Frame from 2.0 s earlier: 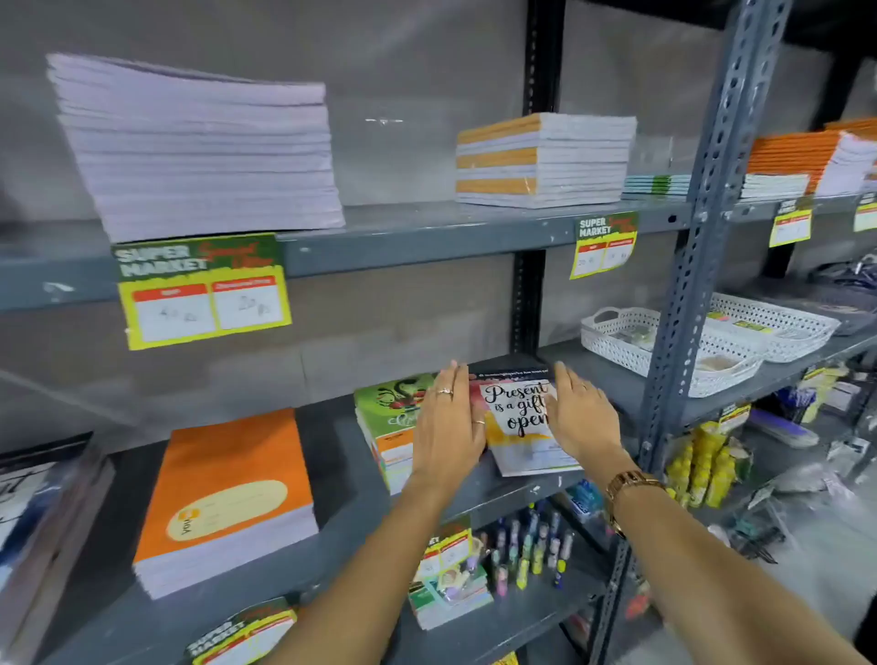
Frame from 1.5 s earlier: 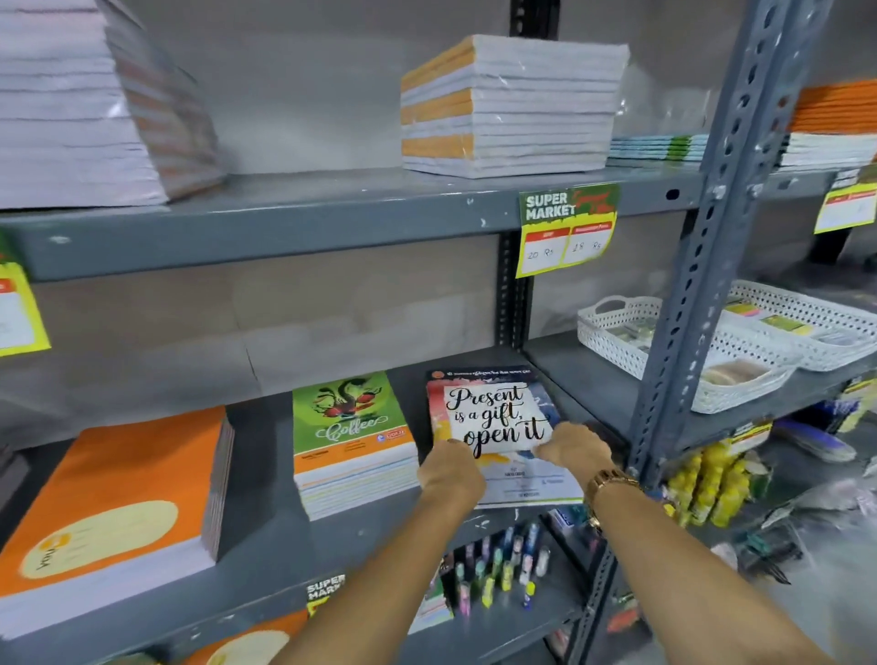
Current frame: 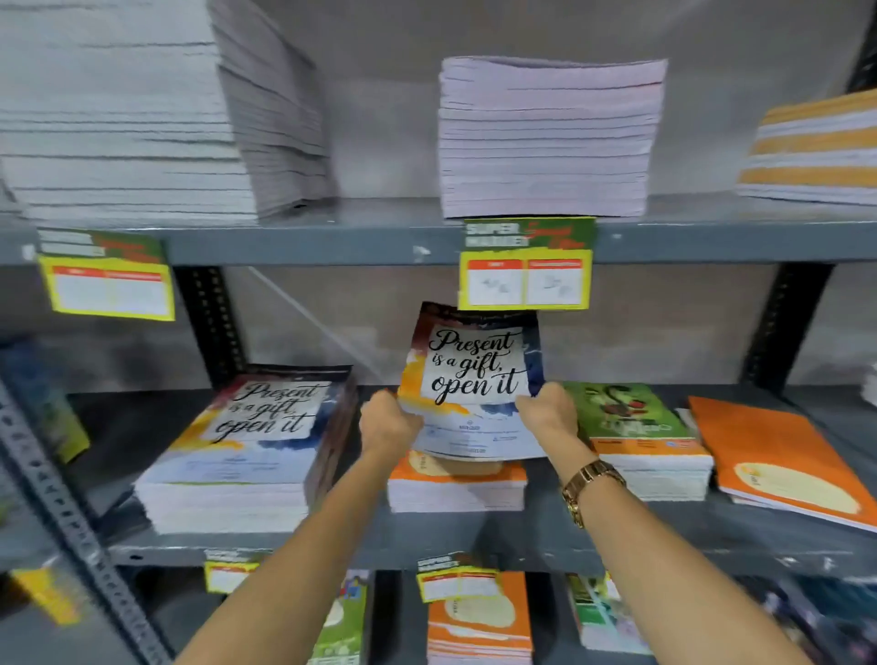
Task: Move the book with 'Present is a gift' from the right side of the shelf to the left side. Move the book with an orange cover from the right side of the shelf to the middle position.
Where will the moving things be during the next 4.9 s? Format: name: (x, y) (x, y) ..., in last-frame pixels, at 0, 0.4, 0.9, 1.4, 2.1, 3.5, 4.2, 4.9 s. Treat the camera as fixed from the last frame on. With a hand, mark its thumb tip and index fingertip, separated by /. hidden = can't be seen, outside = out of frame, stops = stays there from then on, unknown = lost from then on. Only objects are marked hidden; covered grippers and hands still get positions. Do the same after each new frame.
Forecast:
'Present is a gift' book: (473, 381) (337, 386) (290, 416) (281, 420) (266, 408) stops
orange cover book: (774, 459) (774, 459) (774, 459) (774, 459) (774, 459) (781, 406) (505, 390) (453, 424)
left hand: (416, 417)/(404, 416) (239, 427)/(235, 434) (177, 441)/(172, 446) (248, 414)/(246, 400) (574, 389)/(569, 380) (722, 430)/(712, 432) (463, 413)/(461, 422) (412, 444)/(398, 432)
right hand: (523, 398)/(532, 402) (357, 406)/(380, 399) (302, 435)/(323, 424) (355, 399)/(363, 395) (669, 410)/(679, 395) (839, 446)/(849, 444) (548, 411)/(558, 417) (491, 442)/(522, 439)

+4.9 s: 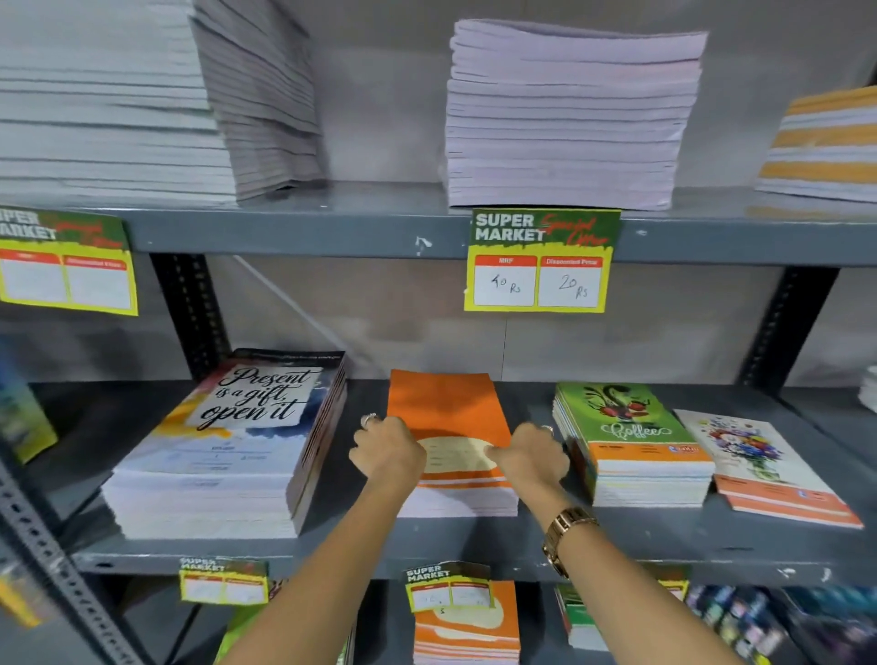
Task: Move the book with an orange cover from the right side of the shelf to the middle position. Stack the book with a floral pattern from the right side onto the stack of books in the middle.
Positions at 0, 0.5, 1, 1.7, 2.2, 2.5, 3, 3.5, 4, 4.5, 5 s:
floral pattern book: (756, 461) (756, 461) (770, 454) (762, 459) (795, 415) (714, 392) (627, 416) stops
floral pattern book: hidden hidden hidden hidden (779, 473) (779, 473) (779, 473) (772, 465) (770, 468) (766, 453) (759, 379)
left hand: (405, 447)/(389, 433) (555, 418)/(552, 397) (715, 444)/(709, 430) (807, 581)/(758, 497) (766, 590)/(738, 514) (714, 580)/(700, 517) (667, 592)/(664, 528) (700, 584)/(686, 522) (773, 588)/(749, 520) (769, 596)/(749, 522) (745, 594)/(737, 529)
right hand: (488, 445)/(520, 441) (644, 414)/(655, 403) (796, 463)/(825, 461) (792, 489)/(823, 496) (856, 434)/(876, 439) (775, 420)/(773, 420) (673, 432)/(686, 439) (757, 445)/(789, 452) (797, 499)/(844, 510) (817, 478)/(857, 487) (829, 394)/(828, 399)

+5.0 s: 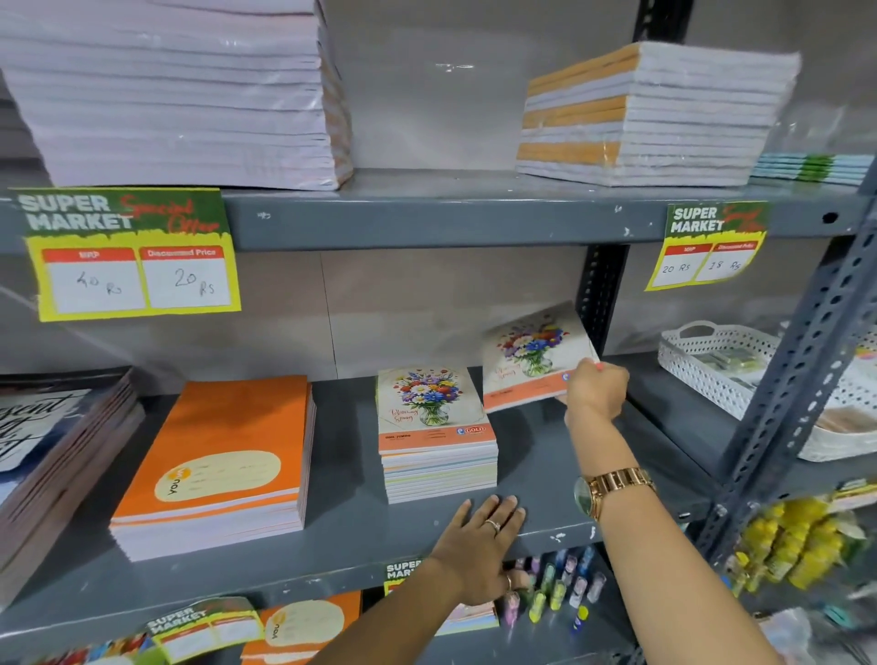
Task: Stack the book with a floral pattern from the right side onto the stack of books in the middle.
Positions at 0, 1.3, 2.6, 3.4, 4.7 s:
floral pattern book: (537, 357) (425, 405) stops
left hand: (517, 567)/(521, 503) (390, 461)/(377, 419) (402, 463)/(382, 423) (415, 449)/(416, 405) (352, 472)/(333, 421)
right hand: (588, 365)/(592, 369) (498, 429)/(482, 417) (490, 427)/(481, 411) (472, 440)/(457, 409) (426, 430)/(417, 399)

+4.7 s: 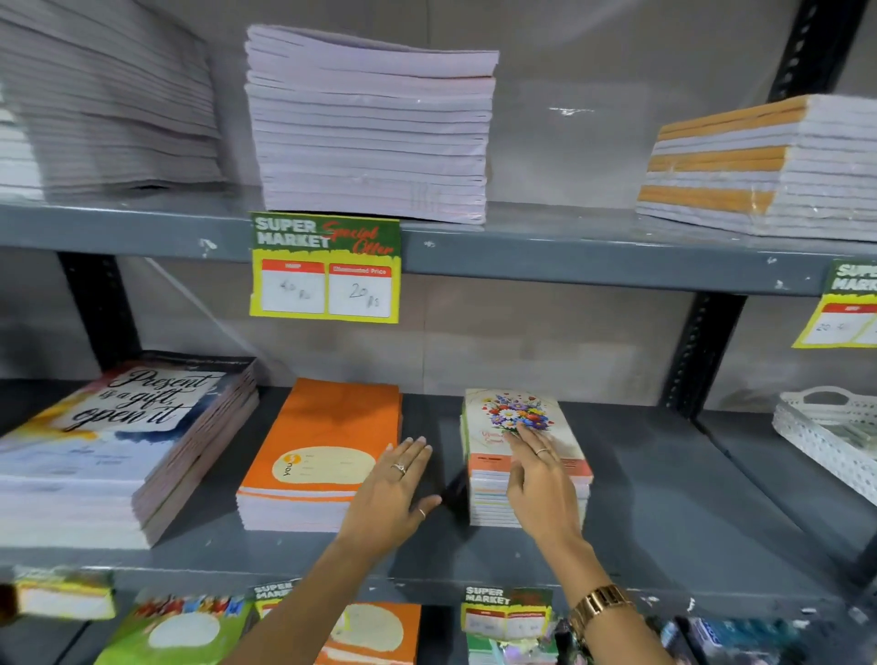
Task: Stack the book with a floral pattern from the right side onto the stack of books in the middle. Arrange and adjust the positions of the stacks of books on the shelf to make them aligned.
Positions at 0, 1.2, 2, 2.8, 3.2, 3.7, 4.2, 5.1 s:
left hand: (441, 486)/(427, 433) (295, 485)/(309, 448) (286, 549)/(297, 499) (287, 513)/(303, 449) (226, 490)/(228, 418) (83, 502)/(100, 422) (50, 493)/(71, 432) (17, 480)/(50, 482)
right hand: (517, 458)/(509, 425) (348, 494)/(361, 455) (343, 503)/(356, 460) (349, 510)/(353, 456) (322, 507)/(330, 446) (118, 479)/(147, 423) (74, 485)/(123, 435) (72, 486)/(110, 445)

